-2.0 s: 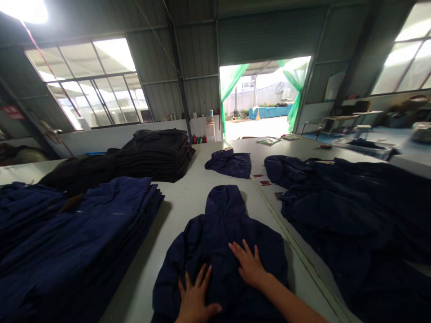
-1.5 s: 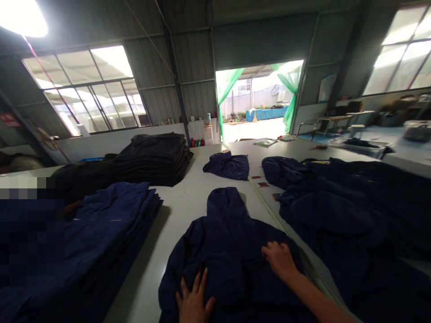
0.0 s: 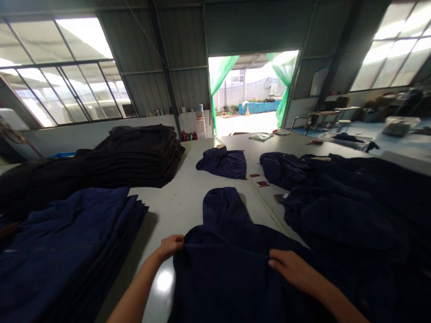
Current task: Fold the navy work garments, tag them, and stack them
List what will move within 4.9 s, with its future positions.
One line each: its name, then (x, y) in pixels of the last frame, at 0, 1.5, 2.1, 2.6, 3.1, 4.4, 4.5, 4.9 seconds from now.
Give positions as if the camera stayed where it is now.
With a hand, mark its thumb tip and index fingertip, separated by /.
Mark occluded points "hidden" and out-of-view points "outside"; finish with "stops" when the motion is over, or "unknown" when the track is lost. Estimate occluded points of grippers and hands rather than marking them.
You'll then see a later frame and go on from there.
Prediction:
navy hooded jacket: (229, 276) (221, 273) (223, 274) (226, 279) (219, 288) (213, 277) (214, 277) (219, 274)
left hand: (182, 245)/(184, 247) (224, 277)/(218, 255) (255, 277)/(249, 254) (279, 275)/(268, 254) (181, 269)/(164, 253) (194, 270)/(187, 254) (197, 280)/(189, 261) (205, 255)/(202, 238)
right hand: (271, 258)/(273, 269) (265, 262)/(263, 242) (284, 281)/(269, 259) (338, 246)/(315, 227) (265, 284)/(266, 249) (230, 261)/(230, 242) (235, 267)/(233, 247) (233, 246)/(230, 229)

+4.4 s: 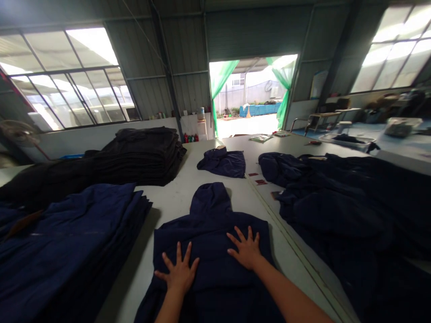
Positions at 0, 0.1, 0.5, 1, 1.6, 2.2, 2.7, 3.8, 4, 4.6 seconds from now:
navy hooded jacket: (212, 265) (213, 265) (218, 261) (217, 245) (215, 236) (221, 270) (220, 267) (218, 263) (220, 271) (224, 291)
printed hang tag: hidden hidden hidden hidden hidden (200, 209) (210, 203) stops
left hand: (195, 258)/(189, 244) (198, 267)/(191, 251) (204, 243)/(202, 230) (201, 219)/(203, 218) (193, 207)/(196, 203) (199, 264)/(212, 253) (187, 257)/(201, 254) (207, 236)/(209, 237) (209, 257)/(206, 231) (209, 298)/(203, 269)
right hand: (228, 250)/(228, 234) (232, 256)/(231, 239) (230, 236)/(229, 222) (233, 217)/(231, 214) (231, 201)/(227, 196) (241, 250)/(223, 242) (251, 245)/(244, 244) (225, 236)/(222, 234) (225, 240)/(229, 225) (241, 285)/(239, 259)

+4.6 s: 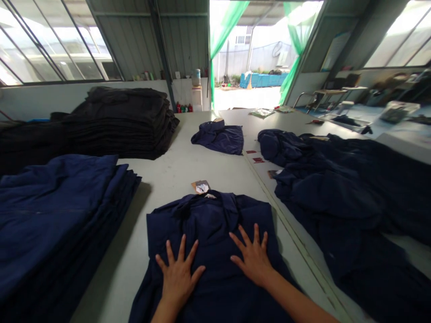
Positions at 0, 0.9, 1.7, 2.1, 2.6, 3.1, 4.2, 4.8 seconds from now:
navy hooded jacket: (215, 260) (214, 261) (221, 234) (218, 248) (219, 245) (218, 247) (205, 224) (204, 227)
printed hang tag: (201, 188) (201, 188) (201, 188) (201, 188) (201, 188) (205, 182) (192, 189) (192, 189)
left hand: (201, 266)/(196, 242) (217, 297)/(219, 265) (229, 280)/(230, 253) outside/(222, 291) (202, 309)/(217, 281) (160, 311)/(182, 296) (186, 215)/(188, 204) (186, 211)/(187, 207)
right hand: (232, 255)/(232, 233) (238, 293)/(230, 263) (251, 275)/(247, 248) outside/(251, 288) (280, 292)/(260, 275) (303, 260)/(285, 256) (209, 208)/(206, 199) (209, 205)/(209, 202)

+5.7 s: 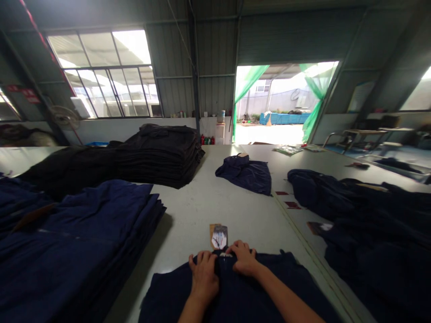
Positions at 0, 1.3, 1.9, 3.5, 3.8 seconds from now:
navy hooded jacket: (230, 292) (231, 293) (231, 292) (238, 309) (239, 306)
printed hang tag: (219, 237) (219, 237) (219, 237) outside outside
left hand: (210, 276)/(217, 261) (212, 265)/(219, 257) (202, 267)/(204, 262) unknown
right hand: (239, 273)/(228, 255) (239, 272)/(230, 253) (255, 269)/(249, 258) outside/(254, 304) outside/(250, 312)

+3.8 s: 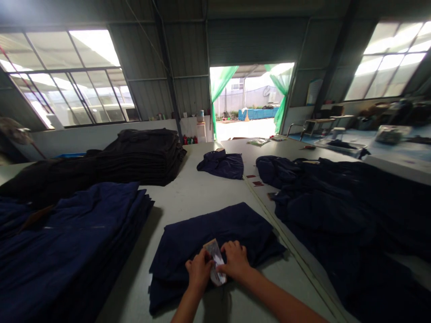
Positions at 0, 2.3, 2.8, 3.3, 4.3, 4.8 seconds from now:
navy hooded jacket: (214, 251) (205, 242) (202, 240) (203, 239) (204, 241) (191, 260)
printed hang tag: (215, 262) (184, 248) (185, 256) (187, 256) stops
left hand: (209, 263)/(210, 259) (173, 243)/(169, 237) (175, 238)/(176, 239) (178, 248)/(177, 238) (178, 252)/(179, 239) (150, 303)/(142, 289)
right hand: (220, 268)/(222, 253) (193, 234)/(188, 231) (179, 235)/(178, 235) (178, 232)/(178, 232) (207, 235)/(205, 221) unknown

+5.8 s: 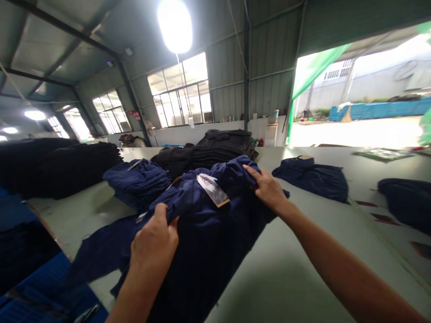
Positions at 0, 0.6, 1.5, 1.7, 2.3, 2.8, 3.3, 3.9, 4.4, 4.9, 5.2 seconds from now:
navy hooded jacket: (205, 229) (172, 190) (184, 188) (213, 200) stops
printed hang tag: (213, 190) (177, 188) stops
navy hooded jacket: outside outside outside outside outside outside outside outside (289, 237) (266, 255) (273, 255)
left hand: (173, 219)/(166, 214) (175, 197)/(172, 188) (182, 208)/(179, 199) (183, 211)/(184, 204) (249, 249)/(258, 243) outside outside outside (271, 218)/(259, 206) (229, 253)/(227, 240) (253, 275)/(265, 251)
right hand: (253, 185)/(247, 166) (200, 176)/(200, 165) (196, 193)/(197, 187) (203, 200)/(202, 195) (275, 256)/(266, 233) outside outside outside (334, 280)/(319, 240) (296, 322)/(281, 285) (308, 314)/(290, 288)

